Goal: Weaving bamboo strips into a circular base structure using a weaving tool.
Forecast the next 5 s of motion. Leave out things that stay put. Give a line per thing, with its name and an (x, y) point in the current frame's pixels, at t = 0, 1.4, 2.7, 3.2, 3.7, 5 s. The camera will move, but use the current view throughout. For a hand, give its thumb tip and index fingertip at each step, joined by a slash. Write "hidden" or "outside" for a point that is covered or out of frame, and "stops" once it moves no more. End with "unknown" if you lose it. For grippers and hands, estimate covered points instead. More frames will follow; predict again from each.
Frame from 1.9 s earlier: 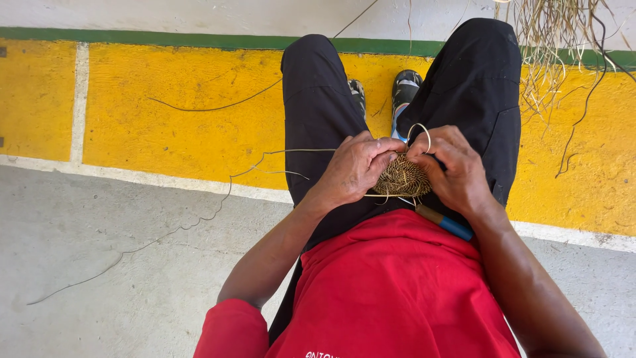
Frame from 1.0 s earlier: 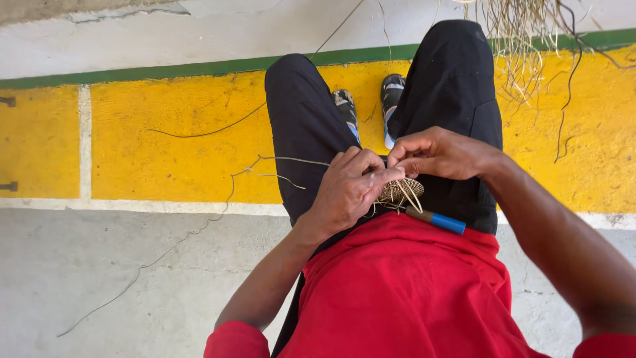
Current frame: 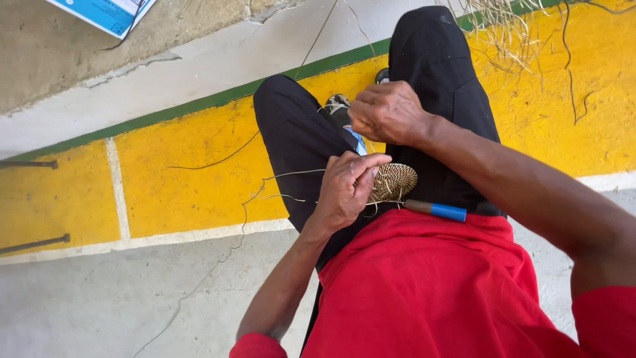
round woven bamboo base: (391, 181) (390, 197) (387, 181) (387, 180) (386, 180) (386, 186)
thin pale bamboo weaving strip: (343, 107) (443, 160) (410, 143) (413, 138) (411, 134) (415, 161)
left hand: (376, 174)/(388, 158) (376, 213)/(373, 195) (375, 162)/(383, 150) (376, 163)/(387, 153) (376, 162)/(388, 152) (374, 175)/(386, 160)
right hand: (354, 117)/(367, 117) (418, 201)/(417, 192) (409, 171)/(410, 164) (413, 163)/(415, 159) (412, 160)/(415, 153) (401, 179)/(400, 171)

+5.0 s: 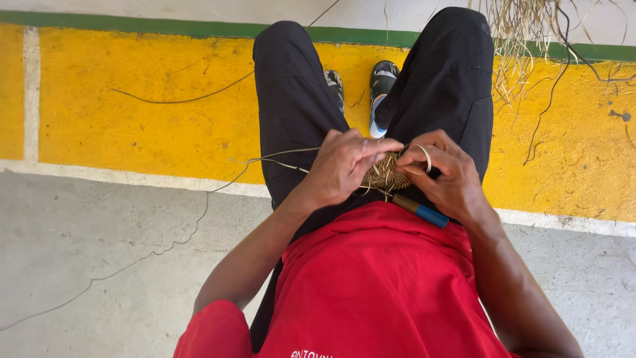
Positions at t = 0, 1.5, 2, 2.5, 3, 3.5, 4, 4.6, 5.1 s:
round woven bamboo base: (389, 172) (400, 177) (398, 174) (397, 173) (394, 174) (394, 174) (394, 173) (389, 173) (388, 173)
thin pale bamboo weaving strip: (425, 153) (417, 136) (438, 121) (415, 147) (431, 128) (426, 138) (425, 138) (418, 138) (415, 140)
left hand: (381, 157)/(398, 145) (398, 166)/(399, 164) (394, 159)/(398, 156) (400, 164)/(402, 155) (399, 166)/(403, 152) (400, 167)/(405, 152) (398, 166)/(404, 151) (391, 163)/(399, 145) (384, 156)/(397, 144)
right hand: (405, 169)/(407, 160) (409, 146)/(410, 154) (455, 104)/(452, 122) (436, 144)/(425, 136) (426, 170)/(426, 157) (407, 168)/(411, 160) (410, 162)/(411, 157) (402, 160)/(405, 155) (398, 161)/(404, 155)

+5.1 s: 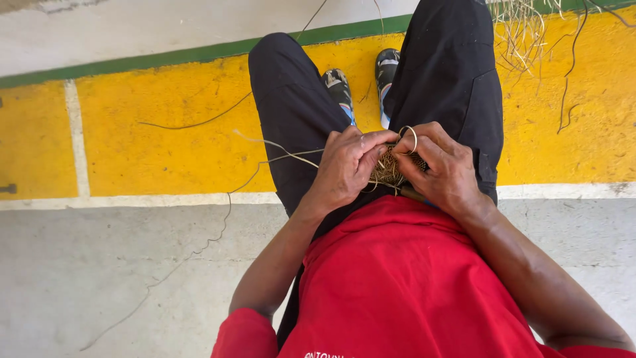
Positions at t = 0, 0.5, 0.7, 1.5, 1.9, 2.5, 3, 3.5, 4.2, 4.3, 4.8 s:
round woven bamboo base: (389, 167) (398, 182) (398, 188) (393, 189) (397, 182) (411, 174) (395, 175) (387, 172) (383, 171) stops
thin pale bamboo weaving strip: (411, 130) (417, 201) (416, 211) (406, 210) (402, 149) (415, 128) (411, 133) (412, 138) (406, 134) stops
left hand: (383, 151)/(393, 137) (393, 188)/(391, 177) (393, 194)/(392, 183) (392, 188)/(390, 181) (390, 175)/(387, 171) (397, 171)/(399, 164) (394, 158)/(394, 154) (385, 152)/(386, 146) (382, 150)/(381, 147) stops
right hand: (398, 154)/(402, 148) (408, 167)/(398, 160) (403, 184)/(393, 177) (406, 184)/(405, 182) (430, 115)/(426, 117) (417, 107)/(420, 138) (438, 167)/(430, 158) (407, 164)/(410, 157) (398, 160)/(401, 153) (396, 158)/(399, 151) (391, 157)/(396, 152)

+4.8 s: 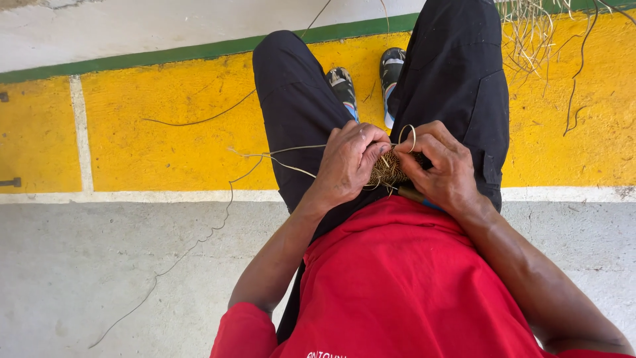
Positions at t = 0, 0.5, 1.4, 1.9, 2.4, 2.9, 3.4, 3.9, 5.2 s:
round woven bamboo base: (388, 168) (388, 169) (398, 168) (403, 162) (391, 163) (392, 164) (392, 164) (403, 167) (395, 170)
thin pale bamboo weaving strip: (410, 127) (408, 135) (406, 128) (419, 109) (421, 141) (411, 130) (403, 146) (402, 157) (392, 140)
left hand: (389, 145)/(386, 145) (390, 150)/(387, 149) (392, 152)/(395, 148) (394, 154)/(396, 148) (389, 144)/(404, 134) (387, 143)/(401, 134) (379, 146)/(394, 132) (387, 149)/(399, 139) (384, 146)/(386, 142)
right hand: (398, 153)/(404, 148) (398, 161)/(403, 155) (416, 128)/(407, 128) (420, 101)/(429, 121) (420, 169)/(418, 158) (407, 152)/(410, 144) (411, 145)/(404, 141) (408, 115)/(403, 112) (390, 114)/(407, 122)

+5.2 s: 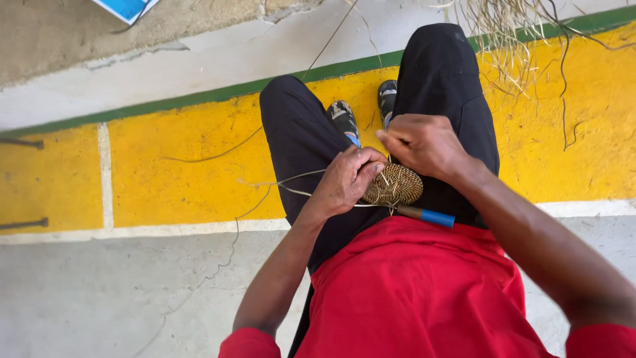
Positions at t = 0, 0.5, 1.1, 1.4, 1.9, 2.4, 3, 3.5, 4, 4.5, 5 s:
thin pale bamboo weaving strip: (389, 157) (398, 173) (403, 160) (402, 156) (397, 155) (397, 158) (390, 180) (387, 162) (390, 161) (391, 159) (398, 159)
left hand: (382, 162)/(383, 159) (383, 162)/(392, 156) (385, 161)/(393, 154) (384, 161)/(392, 154) (380, 158)/(389, 150) (380, 160)/(388, 152) (378, 185)/(378, 173) (381, 183)/(380, 177) (386, 172)/(385, 168) (378, 160)/(384, 155) (380, 167)/(389, 157)
right hand: (384, 134)/(402, 140) (408, 190)/(407, 177) (402, 175)/(404, 166) (399, 171)/(403, 160) (394, 166)/(395, 158) (392, 168)/(393, 161) (402, 169)/(392, 165) (394, 145)/(393, 144) (383, 138)/(403, 142) (406, 146)/(396, 149) (401, 174)/(402, 165)

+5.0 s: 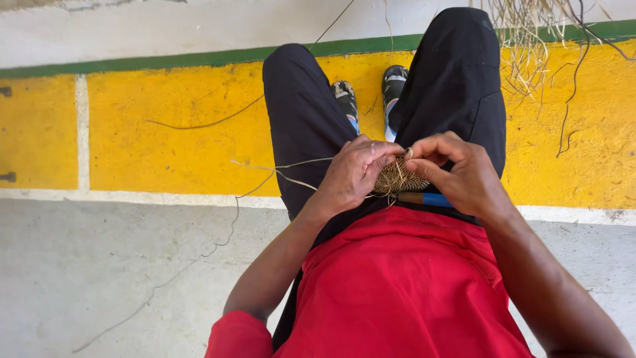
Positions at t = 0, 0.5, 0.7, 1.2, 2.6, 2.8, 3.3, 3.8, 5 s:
round woven bamboo base: (399, 175) (400, 175) (397, 174) (409, 184) (407, 183) (407, 179) (403, 181) (411, 196) (407, 183)
thin pale bamboo weaving strip: (409, 152) (414, 152) (411, 151) (412, 180) (417, 176) (409, 171) (409, 181) (410, 191) (407, 170)
left hand: (389, 159)/(400, 149) (393, 158)/(403, 148) (394, 156)/(403, 146) (398, 180)/(395, 171) (395, 168)/(410, 158) (397, 168)/(414, 158) (397, 167)/(415, 152) (402, 192)/(399, 184) (399, 170)/(396, 167)
right hand: (410, 169)/(413, 159) (411, 165)/(415, 156) (409, 161)/(413, 155) (417, 163)/(409, 157) (424, 174)/(413, 166) (422, 174)/(422, 163) (414, 170)/(419, 165) (413, 187)/(408, 178) (415, 155)/(417, 163)

